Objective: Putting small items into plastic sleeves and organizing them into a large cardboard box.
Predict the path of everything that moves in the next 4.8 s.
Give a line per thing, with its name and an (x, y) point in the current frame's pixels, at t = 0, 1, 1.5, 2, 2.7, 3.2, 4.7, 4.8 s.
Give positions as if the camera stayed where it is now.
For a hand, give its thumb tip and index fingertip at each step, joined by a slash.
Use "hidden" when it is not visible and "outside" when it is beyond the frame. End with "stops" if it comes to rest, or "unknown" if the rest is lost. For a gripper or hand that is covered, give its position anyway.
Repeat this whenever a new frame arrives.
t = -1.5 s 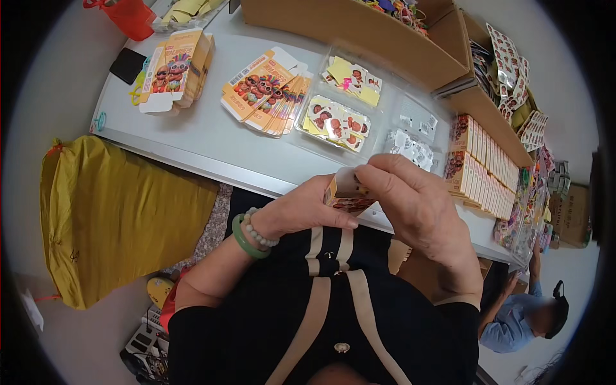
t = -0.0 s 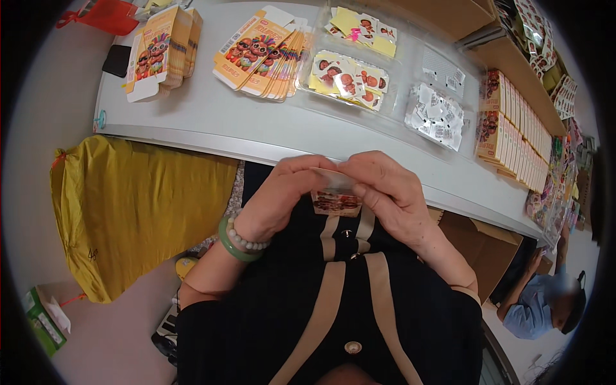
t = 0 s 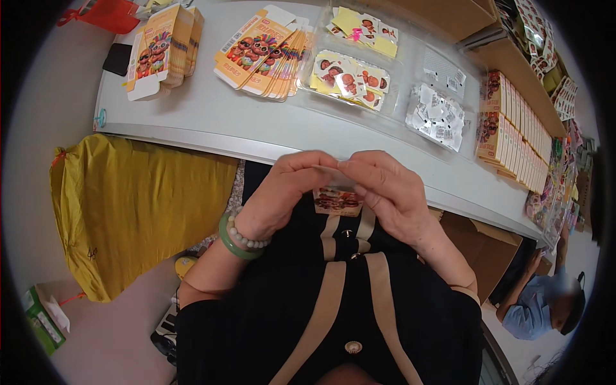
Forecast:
small orange printed box: (338, 194) (339, 196) (342, 194) (391, 165) (488, 116) (487, 129) stops
left hand: (325, 174)/(341, 168) (334, 183)/(346, 168) (324, 187)/(333, 172) (355, 157)/(364, 145) (398, 188)/(404, 184) (444, 181)/(453, 173) (408, 198)/(412, 197) (407, 185)/(410, 183)
right hand: (358, 190)/(345, 165) (359, 186)/(354, 175) (360, 191)/(349, 174) (410, 185)/(430, 147) (474, 136)/(488, 125) (492, 201)/(499, 198) (477, 201)/(481, 194) (477, 193)/(479, 188)

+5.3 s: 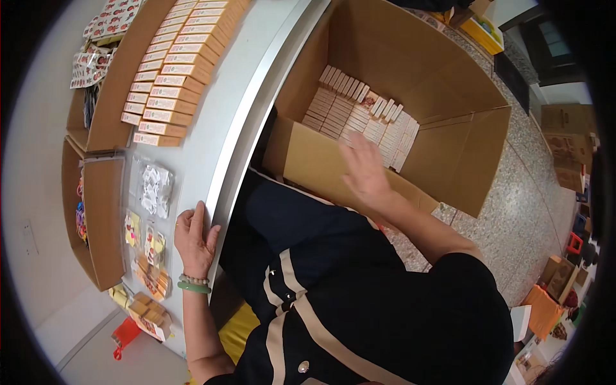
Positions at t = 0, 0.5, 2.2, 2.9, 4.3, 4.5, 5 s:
large cardboard carton: (385, 116) (389, 114) (390, 125) (338, 141) stops
bunch of small orange boxes: (387, 110) (387, 110) (387, 110) (387, 110) (388, 115) (392, 124) (380, 115)
left hand: (216, 225)/(200, 203) (215, 227)/(196, 207) (262, 230)/(257, 210) (307, 236)/(304, 225) (315, 241)/(316, 224) stops
right hand: (347, 170)/(343, 141) (376, 168)/(376, 156) (377, 182)/(373, 175) (358, 123)/(364, 116) (400, 125)/(405, 127) (407, 130)/(410, 135) (385, 118)/(392, 122)

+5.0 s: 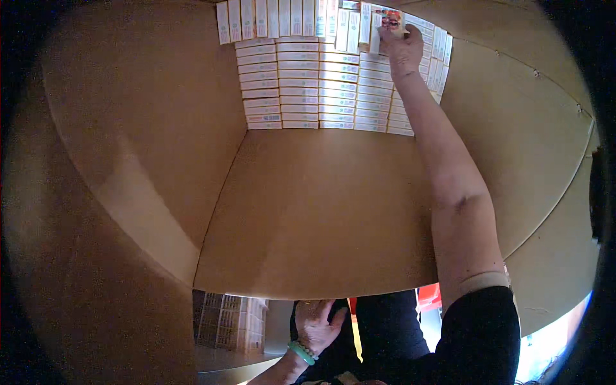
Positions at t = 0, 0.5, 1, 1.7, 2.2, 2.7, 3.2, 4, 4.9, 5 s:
bunch of small orange boxes: (371, 29) (364, 27) (360, 18) (367, 19) (368, 19) (371, 23) (369, 20) (367, 15) stops
left hand: (342, 311)/(336, 292) (338, 311)/(333, 293) (341, 314)/(332, 296) (339, 312)/(332, 294) (341, 312)/(334, 292) (344, 312)/(337, 293) (345, 313)/(337, 293) (349, 308)/(338, 297) outside outside/(182, 375)
right hand: (379, 28)/(392, 27) (361, 34)/(377, 21) (347, 30)/(376, 16) (374, 30)/(378, 30) (371, 29)/(378, 18) (384, 37)/(394, 22) (371, 37)/(401, 10) (350, 65)/(346, 58) unknown

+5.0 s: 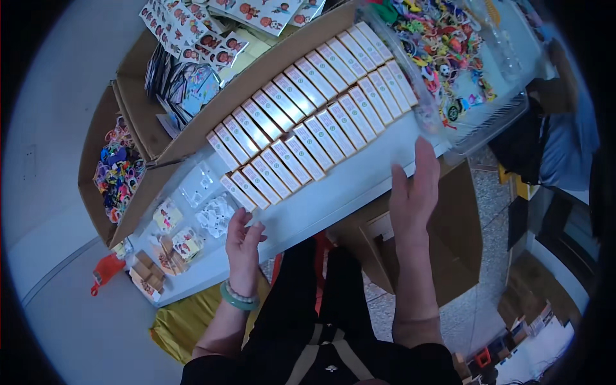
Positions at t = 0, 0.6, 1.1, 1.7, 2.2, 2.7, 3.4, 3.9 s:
small orange printed box: (238, 193) (242, 182) (237, 203) (233, 209) (233, 209) (233, 209) hidden hidden
row of small orange boxes: (366, 111) (363, 117) (363, 166) (361, 156) (367, 159) (373, 155) (371, 142) (433, 235)
row of small orange boxes: (282, 166) (287, 167) (283, 200) (271, 199) stops
small orange printed box: hidden hidden hidden hidden (307, 179) (305, 158) (339, 169) (367, 178)
left hand: (254, 224)/(247, 212) (252, 183)/(249, 174) (257, 214)/(248, 195) (300, 218)/(294, 195) (333, 211)/(320, 181) (347, 191)/(332, 169) (342, 148)/(331, 131) (412, 234)/(413, 204)
right hand: (401, 165)/(417, 142) (393, 101)/(420, 90) (401, 143)/(416, 136) (369, 148)/(408, 127) (383, 148)/(416, 125) (394, 150)/(420, 129) (392, 150)/(405, 144) (437, 250)/(445, 242)

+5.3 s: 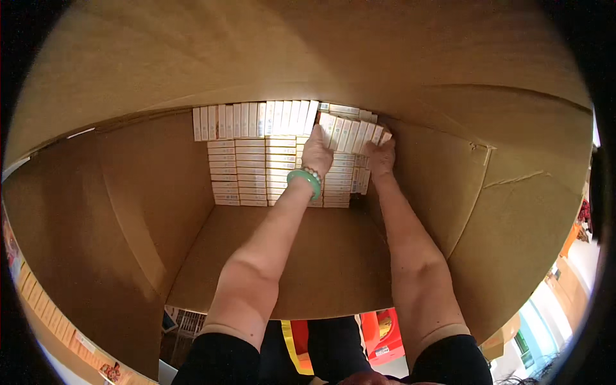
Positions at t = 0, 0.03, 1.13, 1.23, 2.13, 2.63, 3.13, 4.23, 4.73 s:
row of small orange boxes: (352, 135) (365, 135) (401, 121) (344, 129) (366, 125) (366, 125) (366, 125) hidden hidden
row of small orange boxes: (132, 373) (132, 373) (132, 373) (132, 373) (132, 373) (132, 373) (132, 373) (132, 373) (147, 369)
left hand: (332, 140)/(327, 127) (343, 140)/(338, 127) (382, 133)/(385, 136) (328, 141)/(332, 147) (326, 132)/(333, 138) (316, 147)/(322, 149) (337, 197)/(341, 189) outside (160, 376)/(160, 372)
right hand: (371, 143)/(385, 135) (378, 144)/(392, 136) (424, 124)/(425, 119) (367, 130)/(370, 125) (342, 157)/(344, 155) (362, 154)/(365, 151) (372, 174)/(376, 169) (132, 360)/(129, 354) (119, 332)/(104, 320)

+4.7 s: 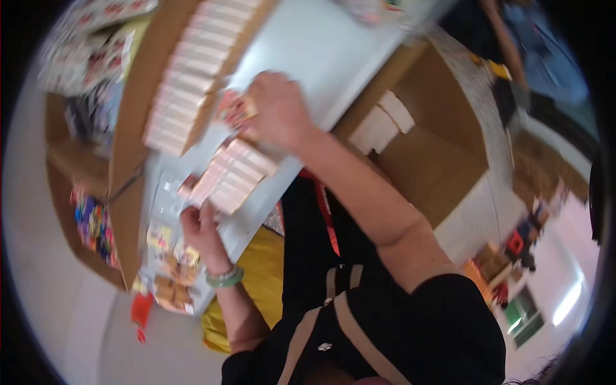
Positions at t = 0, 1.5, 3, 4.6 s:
small orange printed box: (195, 195) (229, 183) (237, 184) (355, 109)
row of small orange boxes: (231, 176) (264, 158) (266, 153) (372, 122)
small orange printed box: (237, 110) (293, 113) (297, 125) (390, 128)
left hand: (207, 204)/(199, 203) (237, 180)/(216, 165) (253, 177)/(240, 163) (361, 117)/(351, 105)
right hand: (251, 118)/(255, 97) (297, 137)/(297, 100) (314, 151)/(296, 103) (376, 128)/(379, 123)

